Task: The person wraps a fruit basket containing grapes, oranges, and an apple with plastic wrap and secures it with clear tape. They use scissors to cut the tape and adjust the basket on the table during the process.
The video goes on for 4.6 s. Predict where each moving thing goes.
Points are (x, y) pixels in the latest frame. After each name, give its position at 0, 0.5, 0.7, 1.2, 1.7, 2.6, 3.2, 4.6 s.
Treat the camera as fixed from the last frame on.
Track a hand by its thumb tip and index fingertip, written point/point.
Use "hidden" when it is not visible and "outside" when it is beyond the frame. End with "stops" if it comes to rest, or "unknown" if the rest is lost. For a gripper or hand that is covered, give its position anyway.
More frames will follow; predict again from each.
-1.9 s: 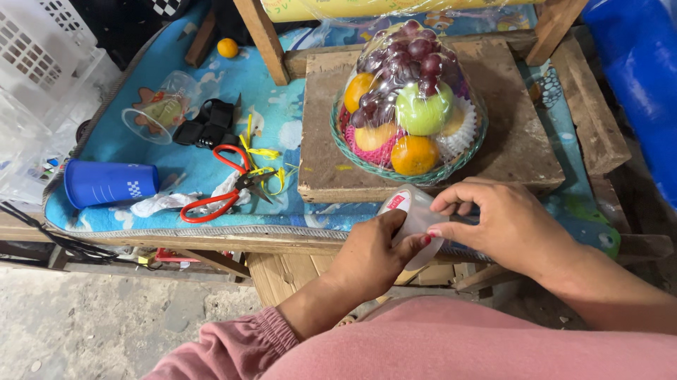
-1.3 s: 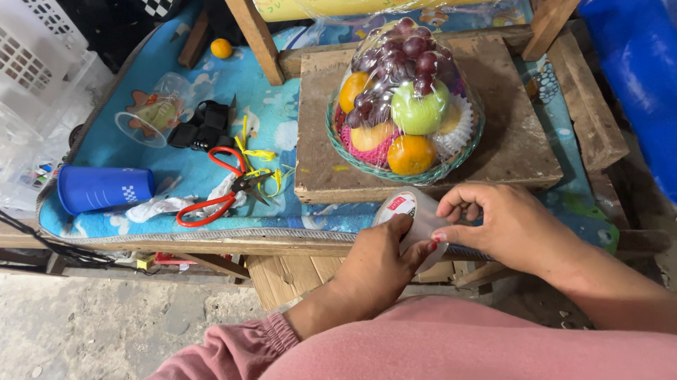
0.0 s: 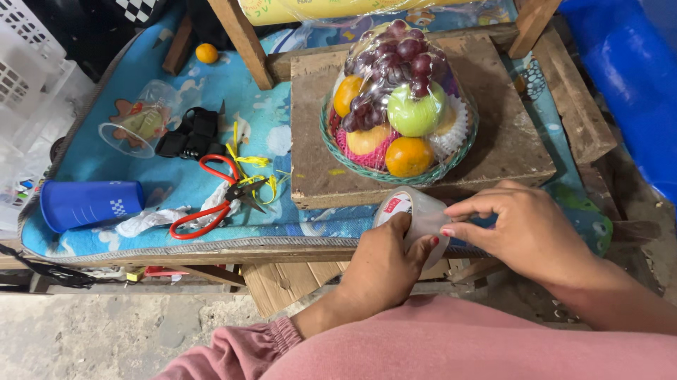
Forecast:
roll of clear tape: (415, 225) (415, 225) (416, 227) (414, 228) (413, 227) (433, 209) (423, 230) (425, 227)
left hand: (433, 240)/(410, 240) (434, 242)/(409, 240) (436, 245)/(411, 238) (435, 243)/(412, 238) (435, 240)/(412, 235) (441, 244)/(428, 169) (419, 221)/(415, 219) (413, 252)/(403, 206)
right hand: (442, 231)/(449, 207) (442, 234)/(452, 224) (450, 227)/(456, 216) (445, 220)/(452, 211) (445, 224)/(454, 220) (433, 250)/(433, 163) (421, 268)/(421, 182) (424, 267)/(433, 183)

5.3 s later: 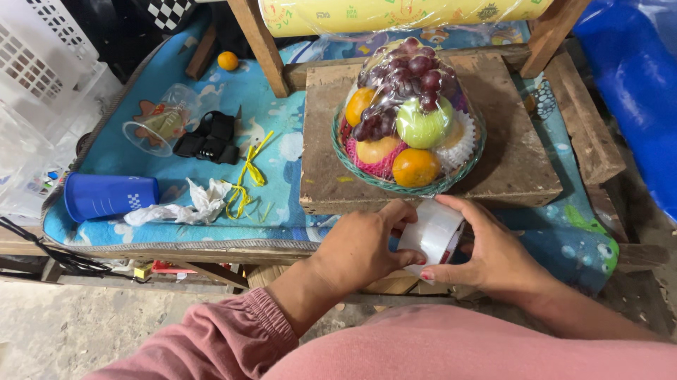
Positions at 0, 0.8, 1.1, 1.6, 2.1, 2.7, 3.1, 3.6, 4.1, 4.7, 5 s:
roll of clear tape: (432, 234) (432, 236) (438, 237) (448, 245) (446, 247) (440, 243) (439, 245) (441, 239) (436, 240) stops
left hand: (419, 262)/(408, 222) (419, 259)/(413, 219) (421, 261)/(410, 238) (430, 267)/(452, 228) (430, 264)/(437, 245) (436, 234)/(433, 231) (434, 233)/(436, 219) (411, 220)/(414, 205) (417, 233)/(413, 228) (409, 230)/(403, 222) (409, 233)/(404, 217)
right hand: (425, 277)/(439, 193) (426, 274)/(441, 197) (430, 270)/(441, 196) (438, 276)/(437, 198) (437, 277)/(433, 199) (442, 283)/(432, 197) (443, 279)/(424, 207) (447, 277)/(436, 194) (442, 283)/(434, 196) (436, 282)/(435, 199) (436, 282)/(435, 198)

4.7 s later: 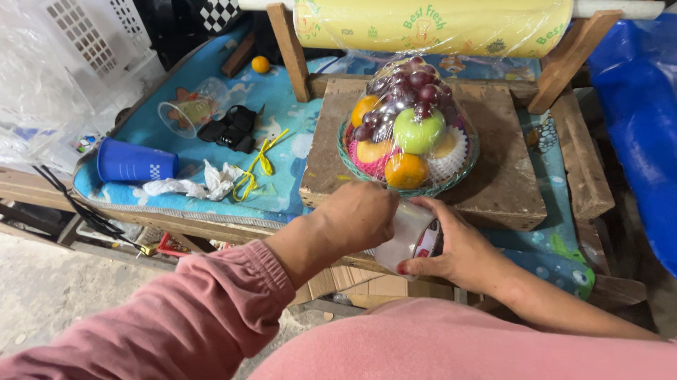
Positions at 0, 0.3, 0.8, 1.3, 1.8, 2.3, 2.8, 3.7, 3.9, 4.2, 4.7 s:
roll of clear tape: (407, 235) (406, 236) (408, 234) (405, 234) (407, 234) (405, 234) (413, 237) (419, 229) (422, 235) (423, 238) (428, 235)
left hand: (385, 222)/(381, 214) (384, 224)/(383, 210) (387, 202)/(389, 197) (383, 218)/(381, 215) (383, 223)/(380, 209) (379, 211)/(389, 200) (409, 250)/(416, 221) (415, 250)/(418, 222) (415, 254)/(423, 216) (417, 256)/(424, 225) (421, 257)/(432, 226)

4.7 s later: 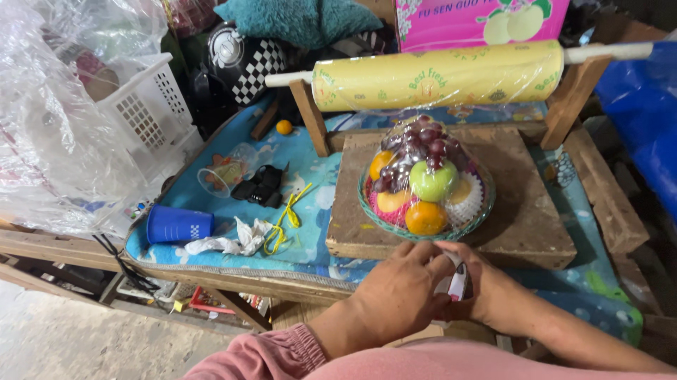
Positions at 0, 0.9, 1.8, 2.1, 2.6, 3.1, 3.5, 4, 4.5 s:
roll of clear tape: (449, 279) (448, 280) (437, 287) (437, 292) (431, 271) (422, 276) (418, 277) (432, 275) (431, 275)
left hand: (444, 301)/(452, 269) (443, 300)/(447, 262) (430, 277)/(437, 253) (434, 278)/(440, 249) (407, 244)/(424, 236) (414, 261)/(415, 256) (423, 268)/(418, 259) (350, 226)/(343, 234) (340, 227)/(329, 234)
right hand: (432, 315)/(435, 236) (431, 319)/(437, 241) (434, 316)/(427, 250) (436, 313)/(428, 251) (437, 298)/(430, 234) (423, 300)/(433, 238) (408, 299)/(420, 239) (430, 303)/(443, 233) (430, 306)/(441, 239)

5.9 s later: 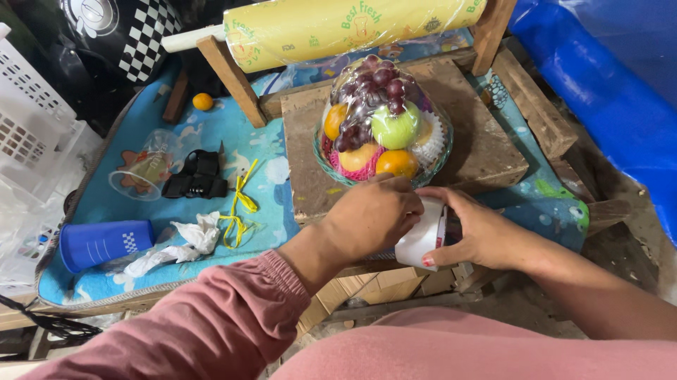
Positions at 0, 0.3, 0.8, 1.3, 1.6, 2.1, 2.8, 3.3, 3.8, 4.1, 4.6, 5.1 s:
roll of clear tape: (423, 232) (422, 237) (427, 229) (425, 231) (425, 233) (423, 235) (420, 235) (425, 234) (421, 233) (425, 234) (436, 242) (430, 244)
left hand: (415, 222)/(414, 218) (412, 228)/(423, 206) (406, 224)/(411, 209) (420, 214)/(422, 210) (421, 216)/(427, 207) (420, 228)/(430, 198) (414, 222)/(419, 215) (412, 240)/(417, 226) (421, 215)/(432, 201) (436, 210)/(435, 190) (441, 267)/(424, 246) (447, 261)/(419, 248)
right hand: (430, 264)/(421, 194) (428, 267)/(419, 199) (436, 258)/(425, 191) (436, 258)/(431, 188) (435, 259)/(429, 188) (435, 259)/(427, 191) (429, 262)/(423, 193) (432, 260)/(421, 192) (428, 239)/(435, 203) (444, 210)/(445, 200) (461, 208)/(456, 210) (457, 208)/(460, 209)

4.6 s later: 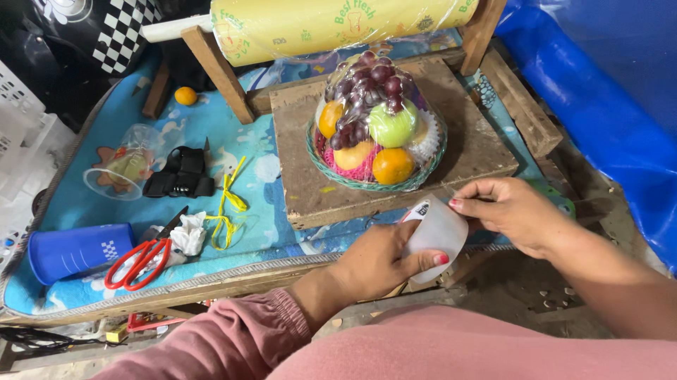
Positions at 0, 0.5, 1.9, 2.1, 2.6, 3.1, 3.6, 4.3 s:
roll of clear tape: (434, 236) (428, 239) (375, 225) (376, 219) (343, 212) (337, 213) (369, 232) (371, 231)
left hand: (442, 262)/(422, 241) (446, 256)/(416, 243) (386, 259)/(402, 230) (389, 249)/(403, 228) (396, 231)/(393, 228) (392, 220)/(380, 205) (393, 219)/(383, 211) (409, 199)/(381, 190)
right hand: (457, 202)/(452, 205) (454, 203)/(457, 203) (454, 175)/(455, 177) (447, 174)/(449, 177) (440, 178)/(440, 181) (426, 173)/(426, 174) (404, 184)/(391, 187) (392, 190)/(382, 200)

